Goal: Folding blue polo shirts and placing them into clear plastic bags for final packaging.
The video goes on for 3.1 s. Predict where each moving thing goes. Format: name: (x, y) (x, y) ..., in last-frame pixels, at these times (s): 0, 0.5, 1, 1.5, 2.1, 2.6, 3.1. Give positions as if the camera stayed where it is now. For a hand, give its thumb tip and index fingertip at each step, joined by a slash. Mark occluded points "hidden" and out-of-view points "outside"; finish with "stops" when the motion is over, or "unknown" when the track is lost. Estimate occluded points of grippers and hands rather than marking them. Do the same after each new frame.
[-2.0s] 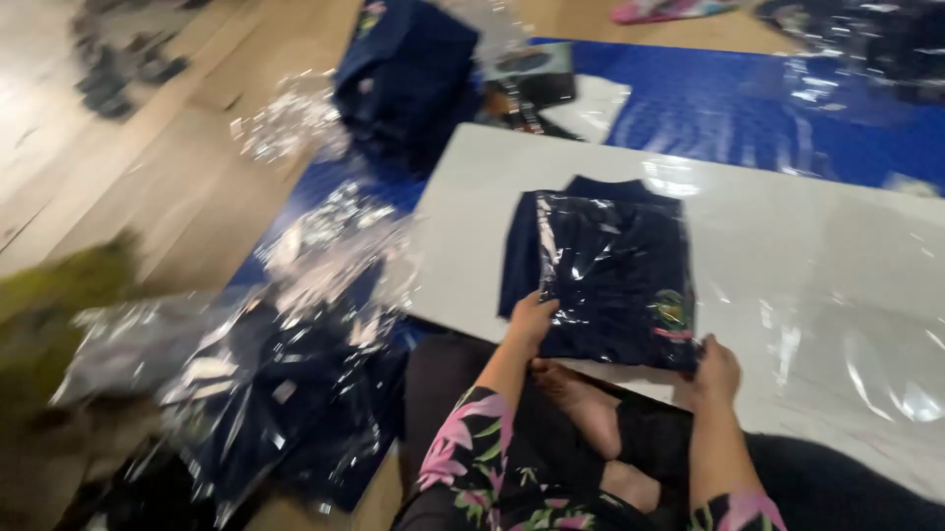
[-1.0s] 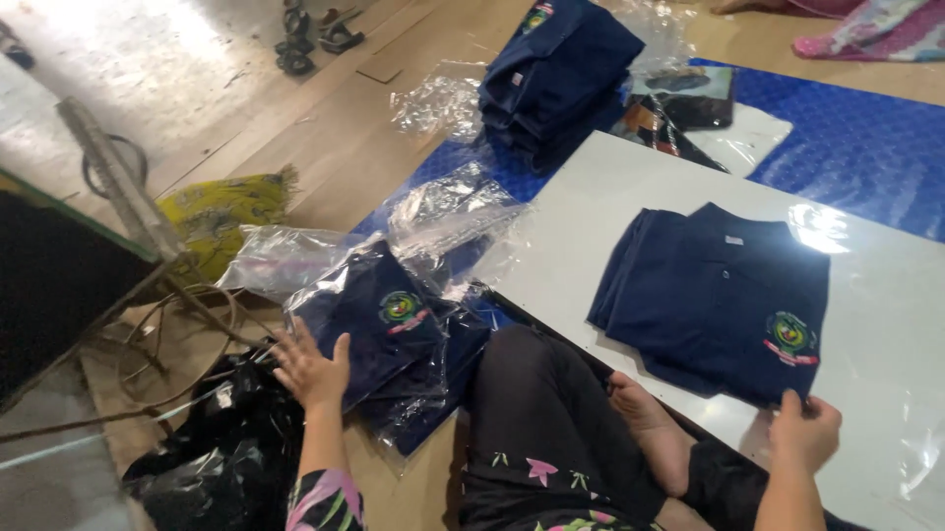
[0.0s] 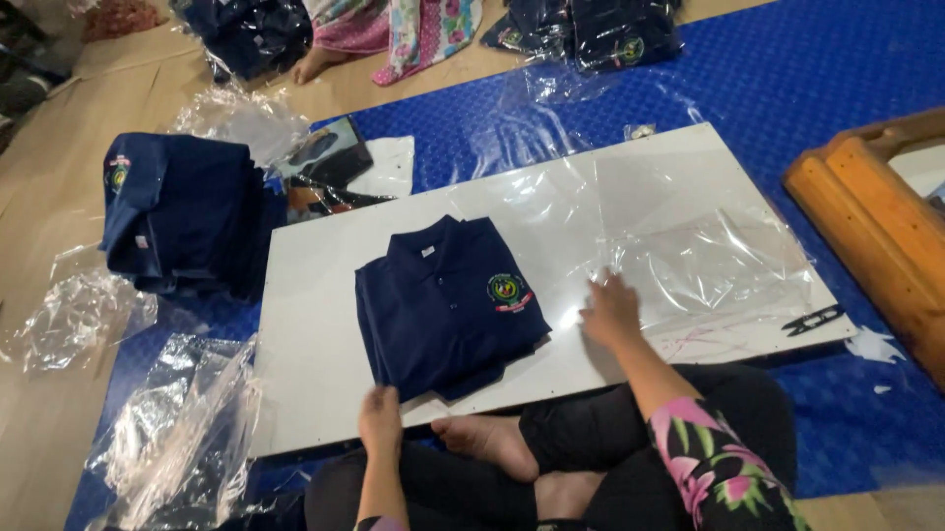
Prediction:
clear plastic bag: (554, 229) (550, 230) (579, 222) (441, 271) (433, 295) (438, 301) (535, 261)
left hand: (391, 389)/(383, 388) (376, 385)/(372, 387) (373, 384)/(378, 386) (337, 397)/(378, 372) (377, 385)/(361, 375) (366, 377)/(359, 380) (393, 340)/(385, 348)
right hand: (582, 310)/(588, 279) (555, 298)/(556, 298) (603, 253)/(595, 248) (506, 376)/(518, 383) (552, 330)/(550, 325) (532, 328)/(524, 323) (584, 295)/(598, 282)

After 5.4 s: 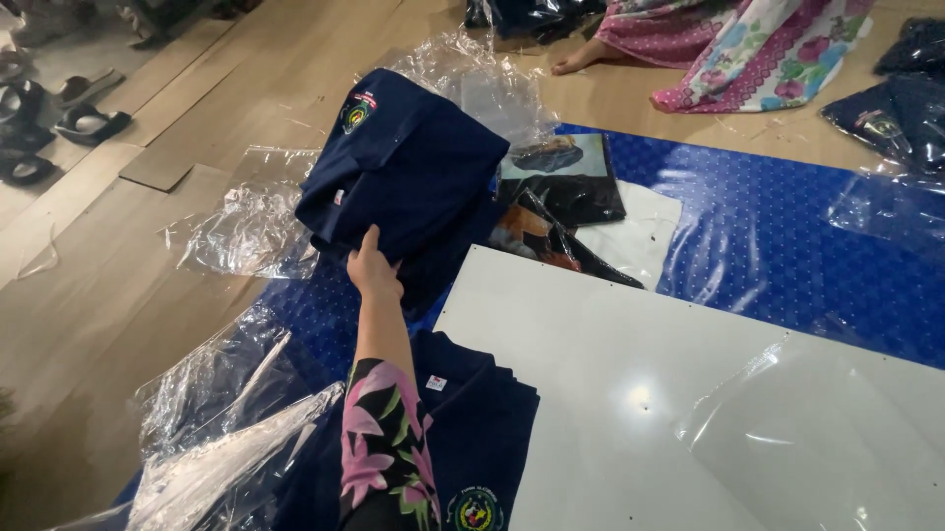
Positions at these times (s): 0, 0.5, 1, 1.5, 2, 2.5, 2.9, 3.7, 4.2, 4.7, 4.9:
clear plastic bag: hidden hidden hidden (785, 529) outside stops
folded navy polo shirt: (402, 165) (405, 172) (416, 438) (403, 502) (396, 527) (399, 516) outside outside outside outside outside
left hand: (375, 225)/(357, 249) (380, 240)/(368, 246) outside outside outside outside outside outside outside outside/(331, 503) outside

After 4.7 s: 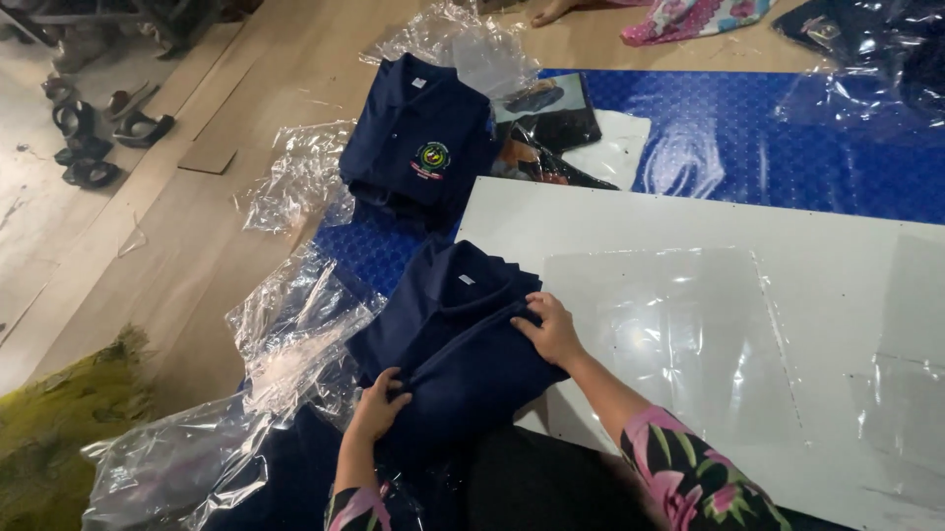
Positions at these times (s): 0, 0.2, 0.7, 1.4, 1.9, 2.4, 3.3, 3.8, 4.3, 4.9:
clear plastic bag: (667, 339) (667, 339) (667, 339) (663, 328) (649, 316) (656, 306) (647, 320) (655, 308) (651, 304) (629, 320)
folded navy polo shirt: (470, 376) (465, 413) (600, 470) outside outside outside (907, 493) outside (910, 486) (892, 475)
left hand: (408, 396)/(399, 369) (409, 415)/(402, 392) (580, 502)/(588, 480) (751, 430)/(709, 393) (630, 386)/(630, 367) (671, 394)/(662, 393) (665, 385)/(663, 377) (659, 384)/(651, 374) (653, 360)/(648, 353) (605, 316)/(582, 290)
right hand: (513, 319)/(523, 322) (531, 378)/(522, 364) outside/(655, 461) outside outside outside (909, 454)/(898, 424) (859, 498)/(840, 456) (939, 451)/(930, 425) (918, 447)/(915, 419)

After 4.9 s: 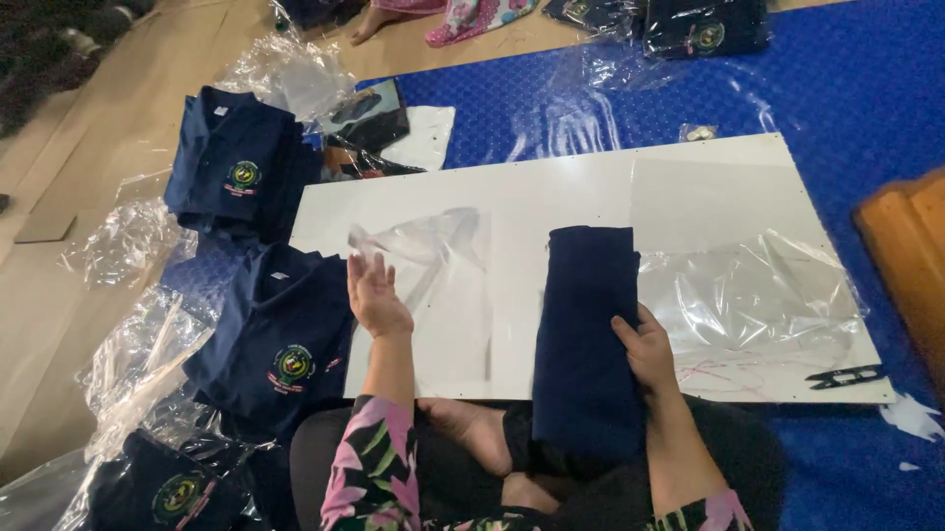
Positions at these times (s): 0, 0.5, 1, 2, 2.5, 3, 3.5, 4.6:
clear plastic bag: (428, 280) (446, 257) (438, 270) (447, 282) (436, 264) (441, 269) (478, 255) (434, 274)
folded navy polo shirt: (588, 342) (576, 347) (586, 342) (586, 339) (590, 351) (572, 362) (521, 423) (553, 385)
left hand: (371, 275)/(351, 258) (406, 330)/(406, 322) (477, 279)/(475, 287) (450, 346)/(452, 346) (472, 291)/(471, 286) (457, 279)/(462, 273) (538, 273)/(548, 250) (457, 326)/(460, 315)
right hand: (614, 317)/(616, 297) (597, 319)/(599, 298) (611, 318)/(613, 297) (612, 316)/(617, 296) (612, 326)/(610, 300) (577, 339)/(573, 311) (513, 394)/(499, 370) (553, 350)/(545, 328)

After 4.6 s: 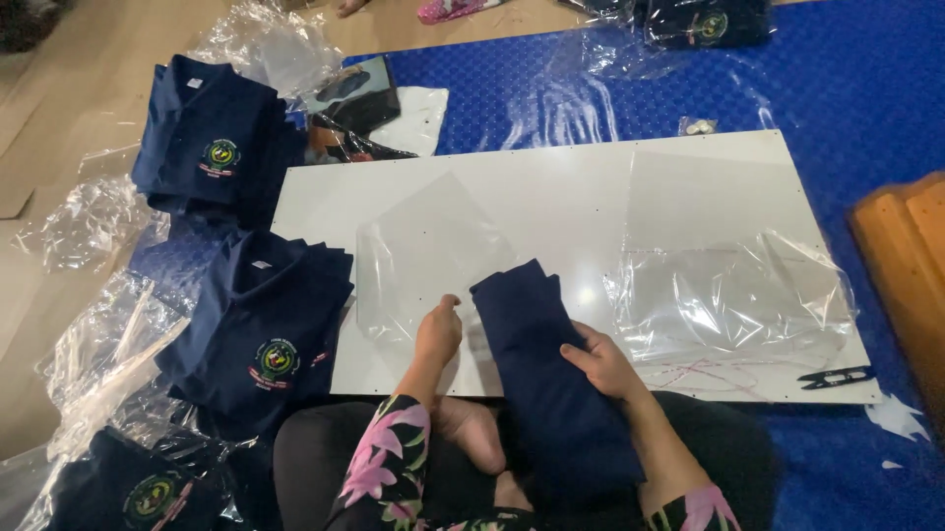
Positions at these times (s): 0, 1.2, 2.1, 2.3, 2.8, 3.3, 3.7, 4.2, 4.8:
clear plastic bag: (428, 263) (426, 264) (424, 272) (427, 270) (427, 274) (481, 257) (551, 296) (528, 334) (524, 339)
folded navy polo shirt: (554, 381) (538, 395) (551, 384) (542, 386) (539, 395) (534, 415) (523, 381) stops
left hand: (451, 317)/(455, 306) (453, 302)/(458, 307) (476, 332)/(481, 323) (464, 323)/(471, 326) (457, 297)/(465, 287) (516, 335)/(533, 315) (571, 419)/(588, 388) (488, 357)/(459, 347) (487, 365)/(453, 341)
right hand: (555, 346)/(546, 322) (529, 361)/(523, 338) (550, 353)/(542, 327) (550, 358)/(540, 329) (533, 358)/(528, 336) (518, 369)/(507, 340) (531, 370)/(525, 348) (529, 357)/(528, 337) (520, 357)/(524, 333)

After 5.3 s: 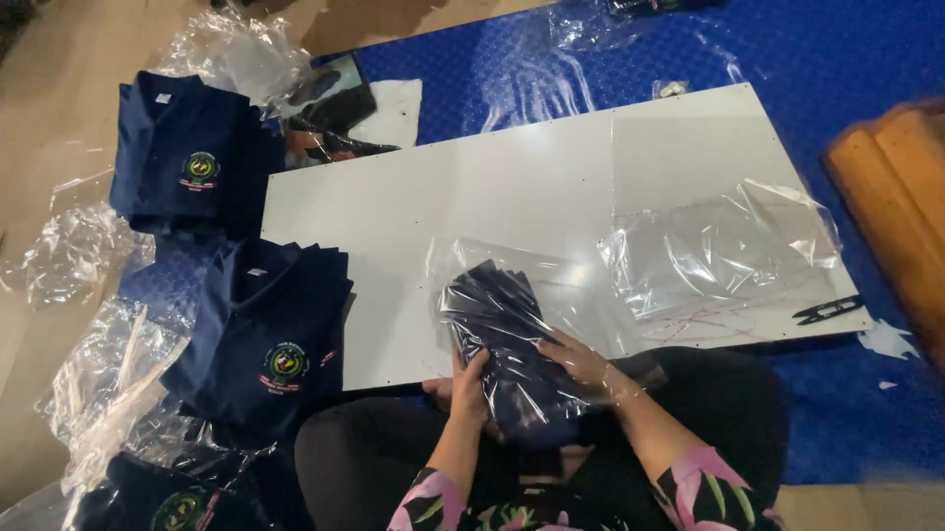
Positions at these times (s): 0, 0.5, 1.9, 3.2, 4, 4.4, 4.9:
clear plastic bag: (524, 327) (495, 309) (510, 296) (494, 278) (495, 272) (497, 264) (483, 258)
folded navy polo shirt: (512, 351) (500, 324) (510, 288) (494, 272) (500, 267) (495, 255) (480, 250)
left hand: (490, 347)/(466, 336) (463, 334)/(458, 336) (497, 349)/(474, 342) (479, 340)/(470, 345) (472, 346)/(470, 345) (487, 361)/(479, 352) (483, 351)/(467, 342)
right hand: (529, 373)/(522, 342) (556, 324)/(550, 307) (488, 348)/(482, 313) (427, 330)/(410, 307) (478, 355)/(461, 315) (465, 306)/(455, 282) (537, 291)/(551, 247)

